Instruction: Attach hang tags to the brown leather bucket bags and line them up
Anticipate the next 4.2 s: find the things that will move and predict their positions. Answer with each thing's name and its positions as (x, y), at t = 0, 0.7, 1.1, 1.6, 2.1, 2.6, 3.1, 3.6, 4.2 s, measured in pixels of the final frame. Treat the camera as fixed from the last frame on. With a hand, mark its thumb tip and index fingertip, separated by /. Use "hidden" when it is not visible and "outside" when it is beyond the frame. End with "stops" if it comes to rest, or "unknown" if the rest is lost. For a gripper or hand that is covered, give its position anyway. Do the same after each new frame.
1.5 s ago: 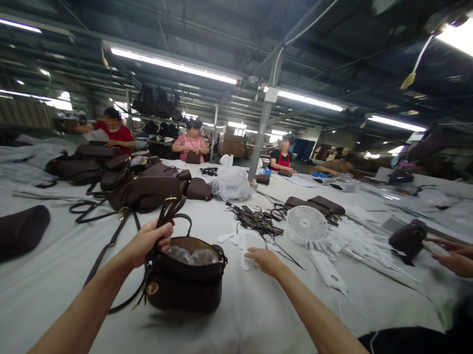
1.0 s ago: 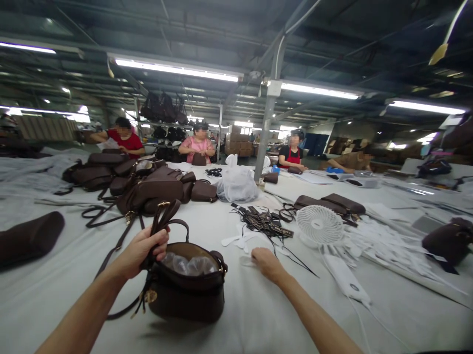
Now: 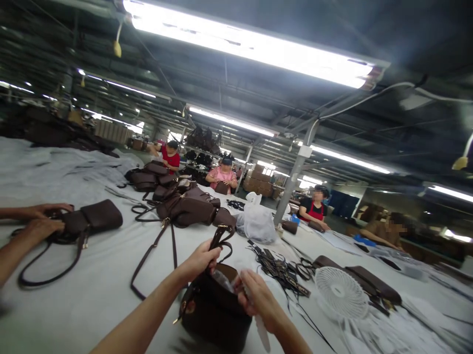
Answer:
brown leather bucket bag: (216, 310) (219, 294) (220, 297) (221, 304) (224, 308) (224, 308) (225, 306) stops
white paper wrapping strip: (255, 313) (236, 275) (232, 264) (229, 249) (230, 250) (232, 251) (235, 249) (231, 251) (232, 228)
left hand: (223, 251)/(219, 251) (228, 262)/(230, 234) (226, 247)/(231, 247) (223, 248)/(227, 257) (224, 253)/(231, 244) (226, 258)/(232, 259) (224, 255)/(227, 256) (222, 253)/(226, 252) (224, 253)/(232, 236)
right hand: (240, 268)/(236, 284) (226, 246)/(222, 250) (226, 239)/(219, 247) (222, 266)/(223, 250) (229, 253)/(229, 262) (230, 252)/(232, 260) (231, 247)/(228, 251) (231, 247)/(230, 253) (235, 222)/(230, 224)

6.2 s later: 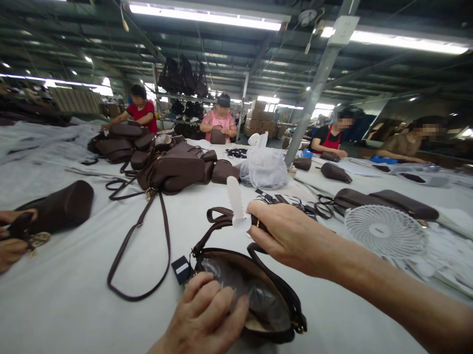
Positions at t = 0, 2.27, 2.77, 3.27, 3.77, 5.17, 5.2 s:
brown leather bucket bag: (248, 300) (239, 279) (245, 291) (244, 301) (244, 298) stops
left hand: (229, 313)/(250, 303) (237, 303)/(234, 318) (229, 311)/(223, 287) (260, 292)/(243, 299) (254, 244)/(250, 243) (229, 220)/(222, 243) (228, 217)/(221, 240)

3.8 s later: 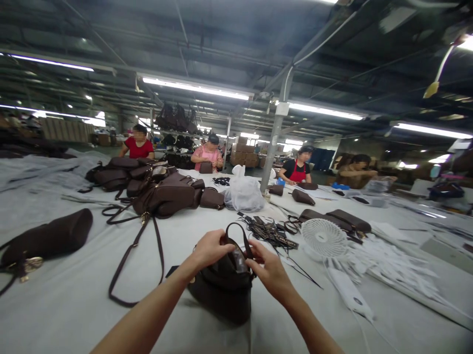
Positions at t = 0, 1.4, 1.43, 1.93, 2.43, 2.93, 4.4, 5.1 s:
brown leather bucket bag: (222, 282) (221, 278) (221, 278) (223, 274) (224, 276) (224, 289) (247, 307) (229, 297)
left hand: (229, 244)/(226, 245) (212, 227)/(207, 244) (211, 225)/(206, 242) (239, 284)/(244, 276) (244, 274)/(249, 274) (245, 281)/(246, 286) (216, 271)/(220, 272) (207, 285)/(210, 274)
right hand: (247, 261)/(244, 242) (255, 268)/(252, 255) (254, 267)/(252, 255) (251, 275)/(250, 259) (252, 272)/(253, 264) (257, 281)/(261, 270) (280, 304)/(277, 290) (241, 281)/(231, 265)

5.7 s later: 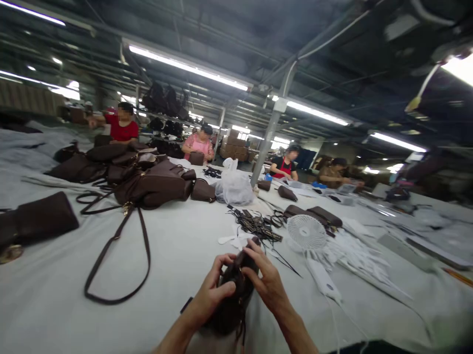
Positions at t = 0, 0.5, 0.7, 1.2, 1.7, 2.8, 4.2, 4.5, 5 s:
brown leather bucket bag: (231, 293) (250, 286) (251, 282) (249, 276) (251, 271) (248, 265) (253, 283) (254, 281) (245, 280)
left hand: (233, 287)/(233, 267) (260, 296)/(261, 278) (264, 293)/(262, 276) (260, 283)/(257, 267) (259, 280)/(259, 263) (257, 281)/(245, 257) (241, 276)/(250, 258) (241, 279)/(253, 259) (245, 284)/(246, 268)
right hand: (246, 268)/(241, 253) (265, 274)/(264, 271) (269, 274)/(267, 275) (265, 270)/(262, 253) (269, 266)/(270, 261) (253, 255)/(260, 266) (255, 262)/(259, 276) (251, 263)/(255, 278) (251, 294)/(251, 245)

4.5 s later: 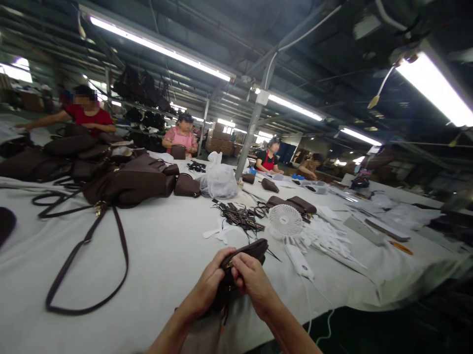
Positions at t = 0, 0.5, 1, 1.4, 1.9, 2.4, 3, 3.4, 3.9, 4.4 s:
brown leather bucket bag: (235, 273) (220, 270) (217, 258) (292, 191) stops
brown leather bucket bag: (132, 187) (132, 187) (132, 187) (132, 187) (132, 187) (136, 203) (131, 216) (169, 225) (205, 265) (208, 272)
left hand: (222, 273)/(233, 252) (225, 278)/(226, 262) (151, 251)/(167, 243) (174, 255)/(176, 254) unknown
right hand: (231, 257)/(235, 271) (231, 287)/(231, 239) (241, 244)/(243, 243) (258, 198)/(256, 195) (162, 209)/(151, 201) (150, 216)/(147, 214) (153, 213)/(147, 208) (184, 210)/(189, 213) (226, 247)/(227, 250) (238, 270)/(237, 246)

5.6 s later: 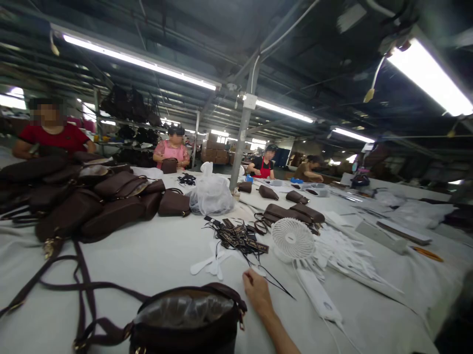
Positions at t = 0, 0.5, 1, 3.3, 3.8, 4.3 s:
thin dark leather cord: (272, 279) (261, 267) (295, 313) (272, 330) (261, 221) (244, 260)
right hand: (247, 274)/(243, 280) (265, 249)/(260, 248) (339, 344)/(334, 343) (290, 338)/(285, 341) (256, 219)/(254, 221) outside

